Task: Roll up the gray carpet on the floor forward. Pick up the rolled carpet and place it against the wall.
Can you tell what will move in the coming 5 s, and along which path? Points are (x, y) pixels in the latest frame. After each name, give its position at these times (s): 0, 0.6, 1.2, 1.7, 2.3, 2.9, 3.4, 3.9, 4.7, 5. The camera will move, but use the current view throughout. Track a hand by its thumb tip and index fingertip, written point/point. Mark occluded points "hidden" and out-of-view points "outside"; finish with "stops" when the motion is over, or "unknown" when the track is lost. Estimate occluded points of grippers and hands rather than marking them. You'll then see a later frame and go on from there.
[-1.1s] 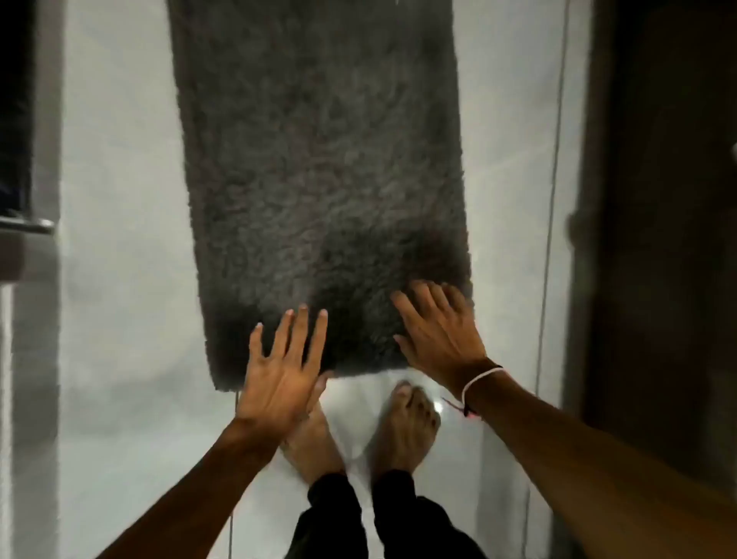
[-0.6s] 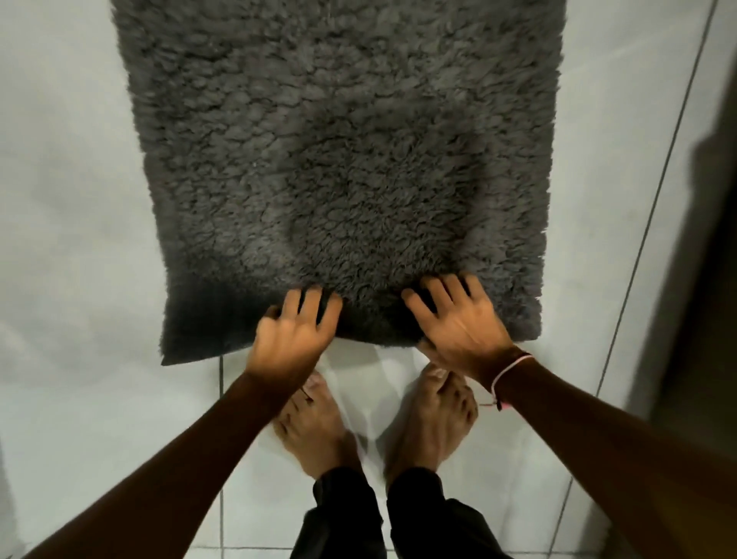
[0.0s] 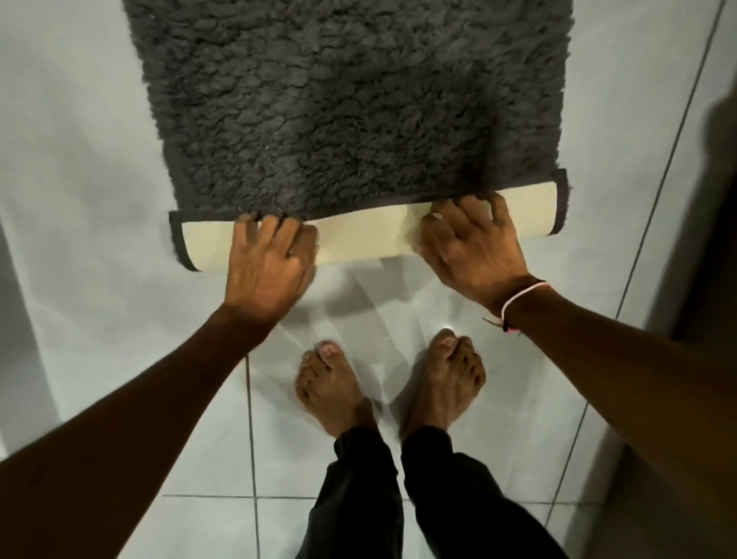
gray shaggy carpet with cream backing: (359, 124) (359, 119) (363, 94) (363, 46) (361, 173) (353, 146) (350, 188) (350, 211) (350, 153) (377, 123)
left hand: (304, 253)/(298, 230) (289, 292)/(308, 252) (286, 264)/(307, 196) (311, 252)/(294, 164) (302, 337)/(313, 281) (304, 262)/(318, 175) (284, 276)/(295, 194) (283, 297)/(308, 226) (303, 210)/(306, 91) (307, 242)/(266, 113)
right hand: (433, 250)/(441, 223) (459, 297)/(429, 255) (459, 233)/(454, 185) (441, 212)/(467, 141) (456, 312)/(447, 254) (431, 240)/(438, 164) (439, 252)/(426, 192) (434, 264)/(417, 201) (516, 125)/(483, 147) outside/(564, 13)

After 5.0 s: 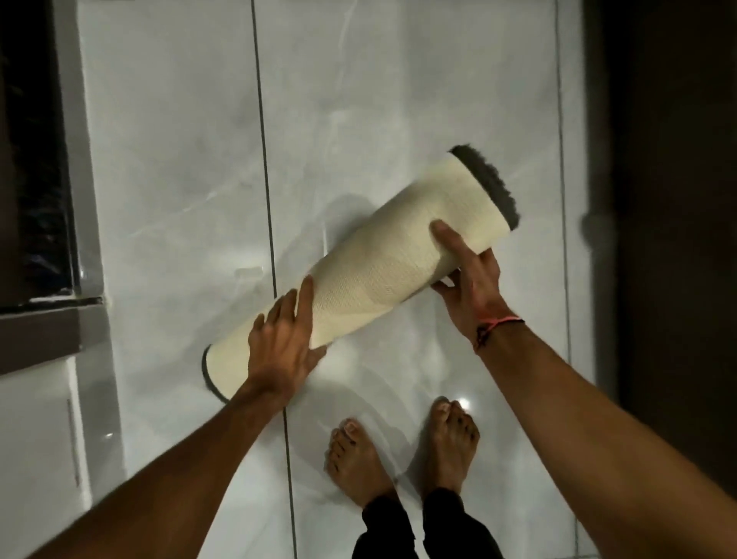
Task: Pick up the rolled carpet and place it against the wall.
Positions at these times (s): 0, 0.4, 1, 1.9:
gray shaggy carpet with cream backing: (365, 274) outside hidden outside
left hand: (332, 349)/(303, 280) (225, 60)/outside unknown

